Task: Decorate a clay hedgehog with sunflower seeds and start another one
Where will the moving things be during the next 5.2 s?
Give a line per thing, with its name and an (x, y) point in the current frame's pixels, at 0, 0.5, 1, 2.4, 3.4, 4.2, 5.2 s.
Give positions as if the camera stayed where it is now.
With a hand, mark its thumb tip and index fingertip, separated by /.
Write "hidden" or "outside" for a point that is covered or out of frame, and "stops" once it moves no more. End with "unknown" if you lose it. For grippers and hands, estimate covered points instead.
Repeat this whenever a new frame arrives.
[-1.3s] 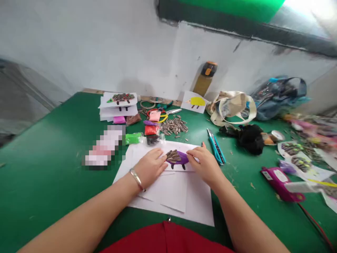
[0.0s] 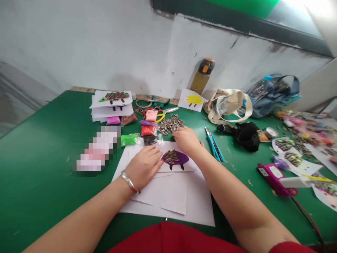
striped sunflower seed: hidden (180, 132) (178, 162) (175, 162) hidden hidden hidden
left hand: (163, 160)/(165, 154) (162, 159)/(163, 153) (164, 161)/(166, 156) (166, 166)/(169, 157) (167, 166)/(169, 157) (167, 166)/(169, 156) (171, 170)/(174, 163)
right hand: (176, 137)/(174, 140) (185, 137)/(179, 135) (184, 162)/(182, 165) (180, 162)/(179, 165) (180, 172)/(175, 171) (184, 162)/(185, 169) (181, 161)/(181, 167)

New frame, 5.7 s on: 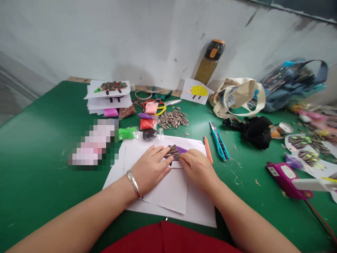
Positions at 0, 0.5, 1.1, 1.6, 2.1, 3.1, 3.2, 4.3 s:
left hand: (170, 166)/(175, 159) (169, 167)/(174, 158) (166, 161)/(167, 151) (164, 158)/(165, 149) (164, 160)/(164, 150) (166, 164)/(167, 149) stops
right hand: (182, 157)/(180, 163) (183, 156)/(180, 159) (187, 154)/(179, 150) (187, 151)/(175, 144) (183, 151)/(174, 147) (189, 145)/(177, 140) (191, 150)/(178, 146) (193, 162)/(180, 158)

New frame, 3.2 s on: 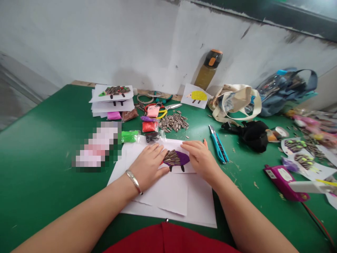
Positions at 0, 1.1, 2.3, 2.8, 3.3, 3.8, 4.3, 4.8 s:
striped sunflower seed: hidden hidden hidden hidden hidden (174, 130) (179, 151) (179, 151)
right hand: (192, 152)/(179, 149) (194, 164)/(181, 161) (180, 134)/(176, 136) (180, 135)/(176, 137) (177, 133)/(173, 133) (180, 134)/(176, 135) (184, 150)/(179, 150) (185, 148)/(179, 149)

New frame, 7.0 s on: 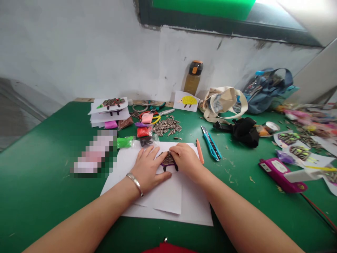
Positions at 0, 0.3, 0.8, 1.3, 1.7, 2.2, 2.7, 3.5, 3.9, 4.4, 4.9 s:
striped sunflower seed: (178, 139) (178, 139) (178, 139) (177, 135) (177, 131) (178, 148) (172, 153) (172, 154) (172, 153) (171, 153) hidden
right hand: (173, 151)/(169, 152) (178, 150)/(174, 155) (178, 149)/(174, 154) (178, 140)/(175, 142) (181, 133)/(177, 132) (180, 149)/(177, 150) (177, 153)/(173, 156) (177, 153)/(174, 156) (177, 153)/(174, 157) (175, 154)/(173, 157) (178, 153)/(177, 160)

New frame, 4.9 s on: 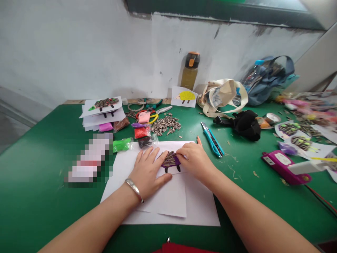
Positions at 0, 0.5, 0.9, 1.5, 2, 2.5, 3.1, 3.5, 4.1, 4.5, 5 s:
right hand: (180, 153)/(179, 160) (178, 154)/(176, 159) (178, 154)/(178, 161) (180, 151)/(179, 158) (180, 145)/(177, 150) (171, 133)/(170, 138) (181, 153)/(178, 156) (182, 153)/(177, 156) (179, 154)/(174, 159) (178, 154)/(175, 160) (178, 155)/(175, 162)

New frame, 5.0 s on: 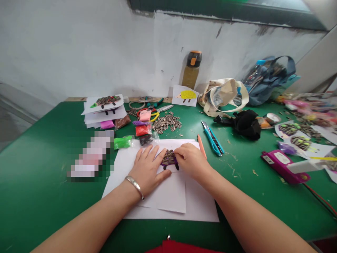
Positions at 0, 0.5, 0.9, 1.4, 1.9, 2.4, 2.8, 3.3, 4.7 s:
right hand: (178, 153)/(175, 160) (181, 152)/(177, 156) (180, 153)/(178, 161) (179, 155)/(176, 161) (179, 155)/(177, 163) (182, 151)/(180, 158) (178, 137)/(173, 140) (173, 132)/(171, 137) (176, 151)/(177, 158)

